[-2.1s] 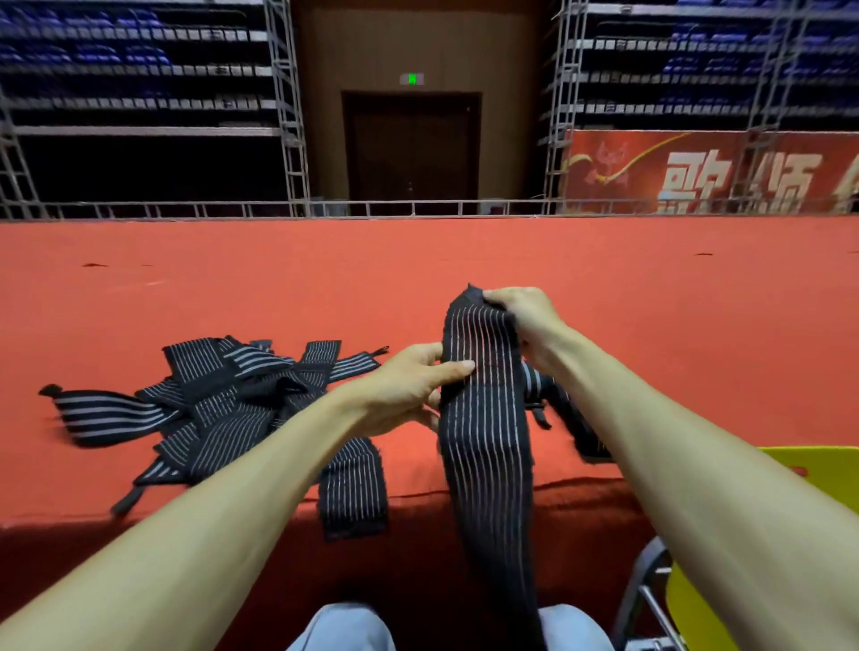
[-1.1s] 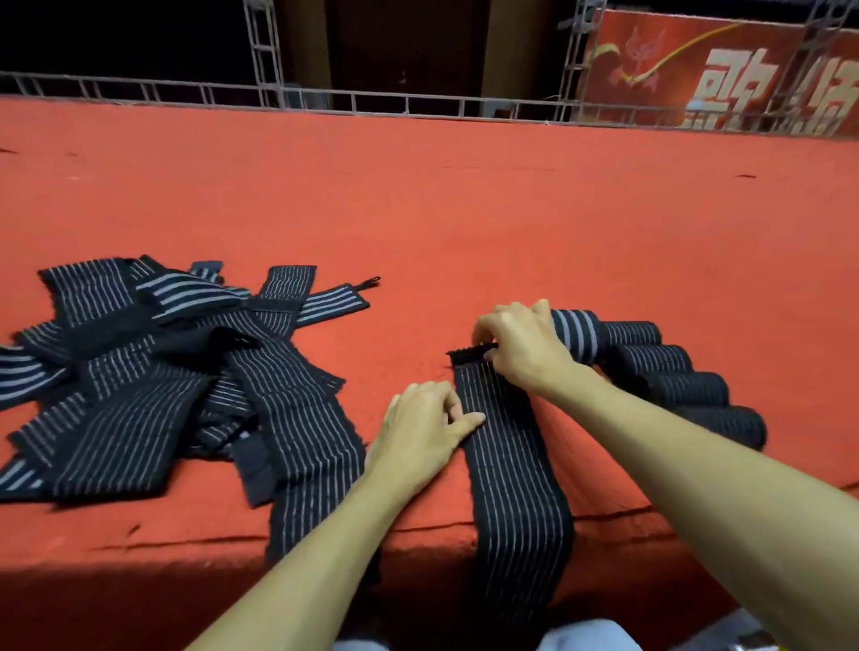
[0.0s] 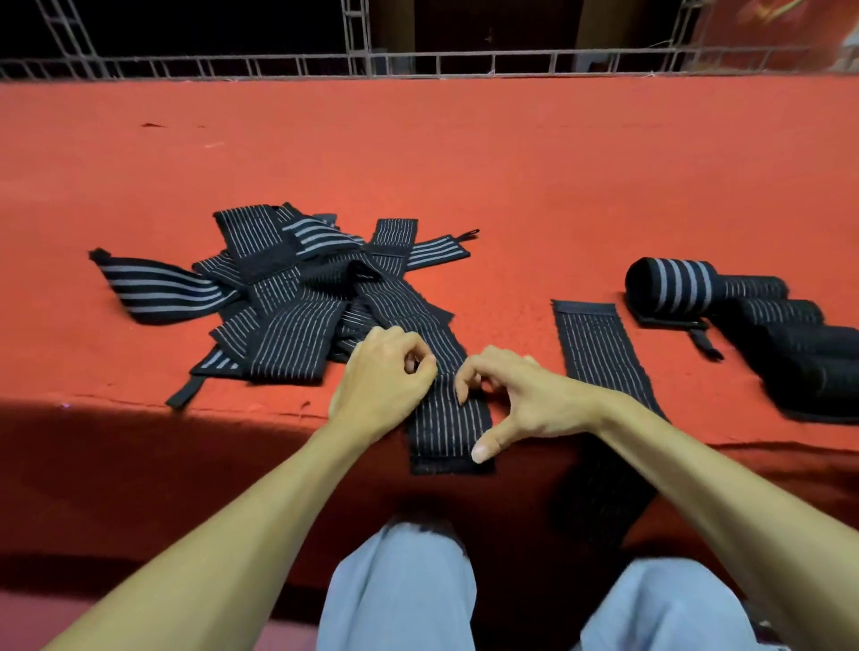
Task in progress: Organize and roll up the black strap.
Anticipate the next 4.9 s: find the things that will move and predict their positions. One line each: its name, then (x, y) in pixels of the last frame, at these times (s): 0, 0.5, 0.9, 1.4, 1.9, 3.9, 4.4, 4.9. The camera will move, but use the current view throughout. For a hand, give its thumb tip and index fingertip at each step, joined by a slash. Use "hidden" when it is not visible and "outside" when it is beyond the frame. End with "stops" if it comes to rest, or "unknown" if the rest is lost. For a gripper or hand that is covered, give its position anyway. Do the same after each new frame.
black thin-striped strap: (432, 352) (429, 355) (432, 348) (438, 325) (460, 315) hidden (636, 253) (721, 208)
left hand: (429, 353)/(425, 367) (430, 357)/(431, 372) (426, 326)/(428, 369) (419, 319)/(432, 323) (437, 353)/(430, 350) (448, 377)/(428, 389) (679, 33)/outside outside
right hand: (466, 460)/(458, 400) (471, 449)/(456, 422) (471, 360)/(473, 377) (520, 281)/(516, 298) (567, 260)/(558, 279) unknown

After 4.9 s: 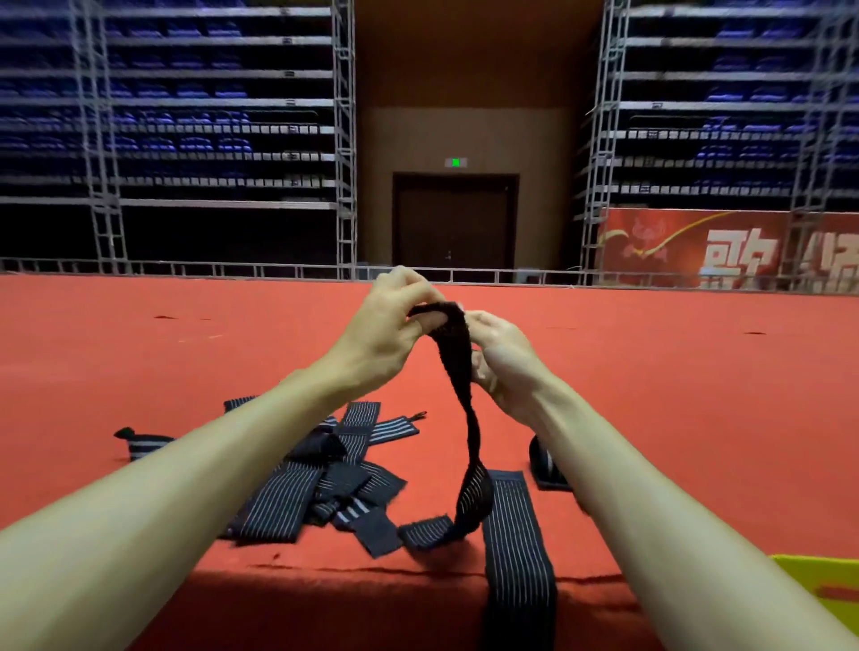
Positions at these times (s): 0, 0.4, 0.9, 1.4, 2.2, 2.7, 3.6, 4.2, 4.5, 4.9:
black thin-striped strap: (518, 557) (518, 557) (518, 557) (518, 557) (518, 557) (518, 557) (523, 540) (456, 580) (451, 573) (454, 568)
black thin-striped strap: (471, 423) (429, 394) (461, 415) (451, 567) (447, 564) (445, 583) (445, 583) (445, 583) (445, 583) hidden
left hand: (441, 317)/(446, 314) (448, 248)/(418, 227) (438, 365)/(453, 367) (439, 486)/(441, 496) (445, 504)/(425, 505) (495, 501)/(494, 508) (535, 498)/(519, 487) (461, 506)/(471, 494) (440, 482)/(443, 480) (439, 455)/(441, 459)
right hand: (449, 310)/(444, 324) (474, 261)/(473, 258) (492, 263)/(489, 272) (477, 424)/(476, 414) (481, 459)/(488, 463) (519, 469)/(519, 457) (546, 429)/(548, 436) (490, 435)/(497, 439) (468, 494)/(472, 492) (465, 461)/(470, 461)

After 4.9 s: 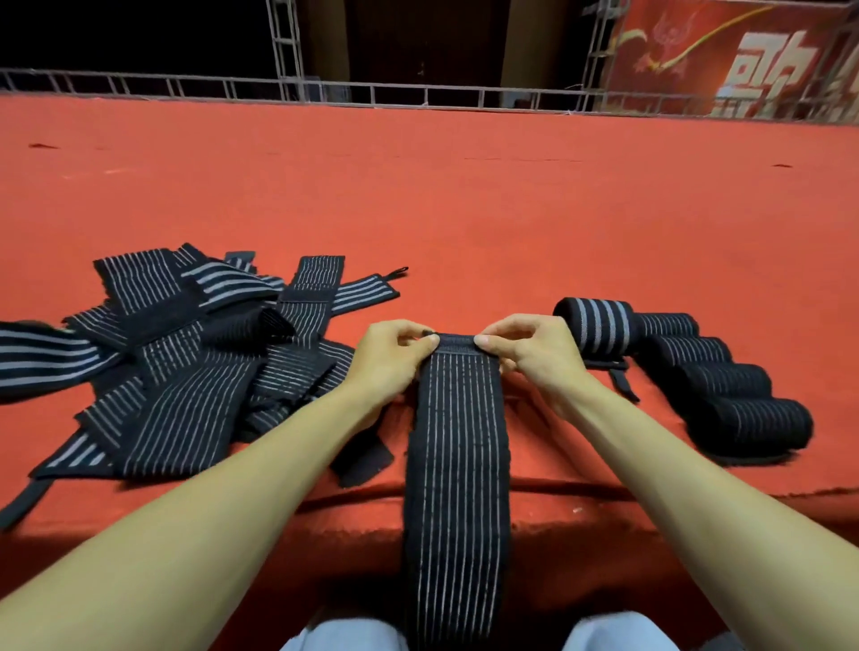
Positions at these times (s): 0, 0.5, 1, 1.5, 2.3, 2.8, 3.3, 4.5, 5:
black thin-striped strap: (459, 477) (457, 467) (458, 466) (459, 457) (459, 447) (463, 448) (461, 442) (466, 441) (466, 434)
left hand: (435, 334)/(437, 338) (433, 338)/(433, 336) (437, 345)/(446, 340) (454, 339)/(454, 340) (447, 335)/(450, 320) (452, 340)/(456, 325) (447, 337)/(455, 324) (452, 346)/(456, 324) (452, 344)/(450, 325)
right hand: (473, 341)/(480, 341) (467, 350)/(472, 346) (469, 361)/(478, 351) (481, 318)/(481, 354) (474, 338)/(474, 333) (470, 334)/(469, 331) (474, 319)/(468, 338) (468, 340)/(471, 326) (471, 322)/(466, 329)

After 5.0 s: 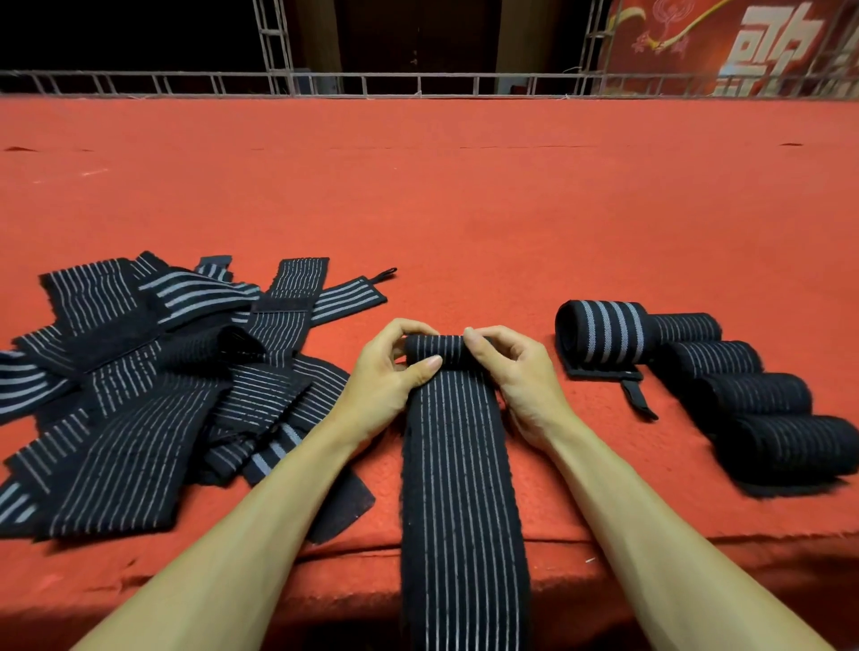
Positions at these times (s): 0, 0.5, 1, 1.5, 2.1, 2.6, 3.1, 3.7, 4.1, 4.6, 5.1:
black thin-striped strap: (460, 463) (459, 460) (449, 444) (531, 378) (548, 342) (514, 482) (460, 459) (459, 470) (462, 470) (464, 454) (456, 436)
black thin-striped strap: hidden hidden hidden (494, 171) (466, 26) (502, 244) (444, 362) (442, 369) (452, 374) stops
left hand: (442, 359)/(439, 338) (447, 349)/(444, 338) (416, 330)/(415, 321) (421, 168)/(438, 162) outside (483, 236)/(487, 212) (455, 368)/(447, 334) (434, 383)/(435, 349) (450, 364)/(435, 348) (438, 398)/(440, 359) (437, 370)/(432, 351)
right hand: (463, 335)/(457, 341) (457, 345)/(457, 336) (458, 344)/(439, 349) (522, 260)/(497, 254) (580, 322)/(563, 322) (616, 140)/(521, 243) (464, 347)/(462, 342) (469, 350)/(454, 357) (467, 382)/(465, 355) (465, 354)/(455, 358) (460, 384)/(464, 359)

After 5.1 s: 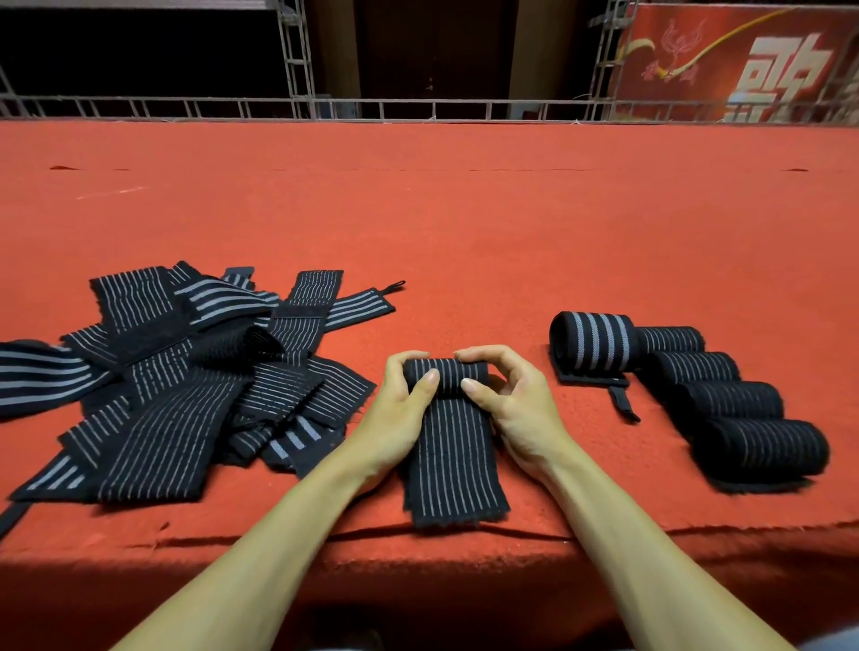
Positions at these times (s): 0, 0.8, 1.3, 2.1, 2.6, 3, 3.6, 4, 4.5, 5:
black thin-striped strap: (451, 430) (449, 406) (440, 397) (445, 376) (595, 368) (652, 376) (648, 392) stops
black thin-striped strap: (447, 375) (449, 374) (439, 381) (447, 377) (574, 368) (625, 379) (620, 382) stops
black thin-striped strap: (301, 388) (301, 388) (301, 388) (301, 388) (301, 388) (301, 388) (301, 388) (301, 388) (293, 382) (375, 339)
left hand: (436, 370)/(432, 354) (441, 360)/(435, 353) (428, 395)/(431, 362) (439, 391)/(437, 351) (560, 369)/(534, 353) (608, 380)/(577, 364) (501, 371)/(494, 353) (289, 417)/(298, 402) (284, 417)/(287, 384) (319, 393)/(314, 333)
right hand: (457, 384)/(461, 361) (463, 384)/(466, 358) (454, 367)/(452, 356) (461, 370)/(459, 354) (593, 356)/(592, 351) (672, 336)/(674, 324) (565, 336)/(564, 324) (368, 394)/(377, 386) (331, 368)/(344, 377) (482, 309)/(472, 315)

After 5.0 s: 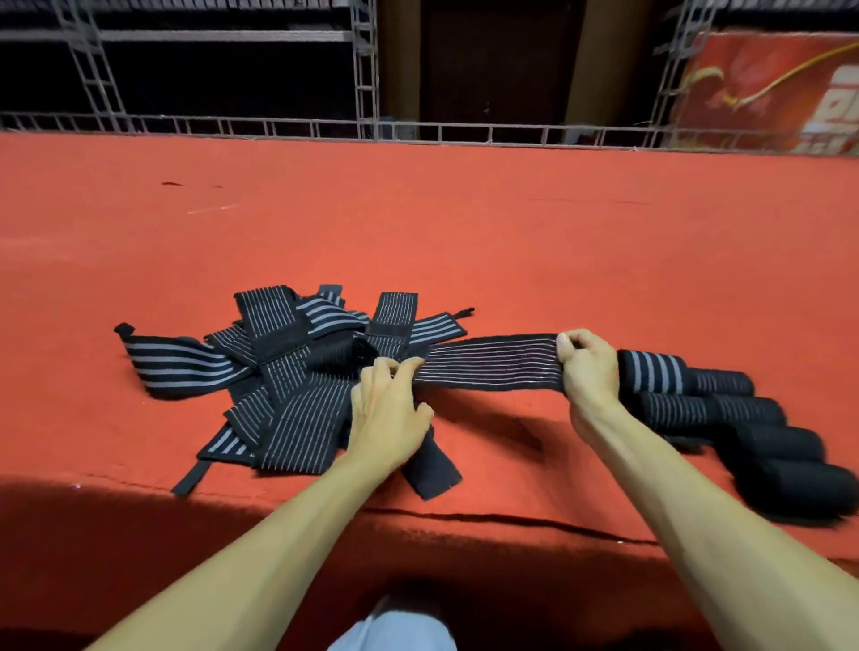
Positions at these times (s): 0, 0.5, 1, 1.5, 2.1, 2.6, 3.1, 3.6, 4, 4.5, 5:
black thin-striped strap: (476, 362) (579, 426) (529, 408) (546, 397) (639, 426) (629, 428) (578, 404) (580, 397) (680, 522) (624, 478) (600, 476)
left hand: (420, 400)/(417, 351) (509, 426)/(513, 389) (471, 388)/(460, 383) (502, 352)/(522, 335) (567, 313)/(561, 306) (595, 279)/(613, 276) (600, 274)/(563, 265) (572, 307)/(563, 314) (644, 333)/(666, 325) (577, 428)/(593, 419) (572, 416)/(549, 426)
right hand: (557, 343)/(551, 348) (623, 375)/(622, 375) (532, 387)/(530, 388) (544, 321)/(548, 337) (594, 289)/(608, 295) (613, 267)/(586, 286) (610, 258)/(595, 275) (693, 232)/(673, 281) (689, 166)/(688, 192) (605, 333)/(577, 315) (577, 360)/(575, 354)

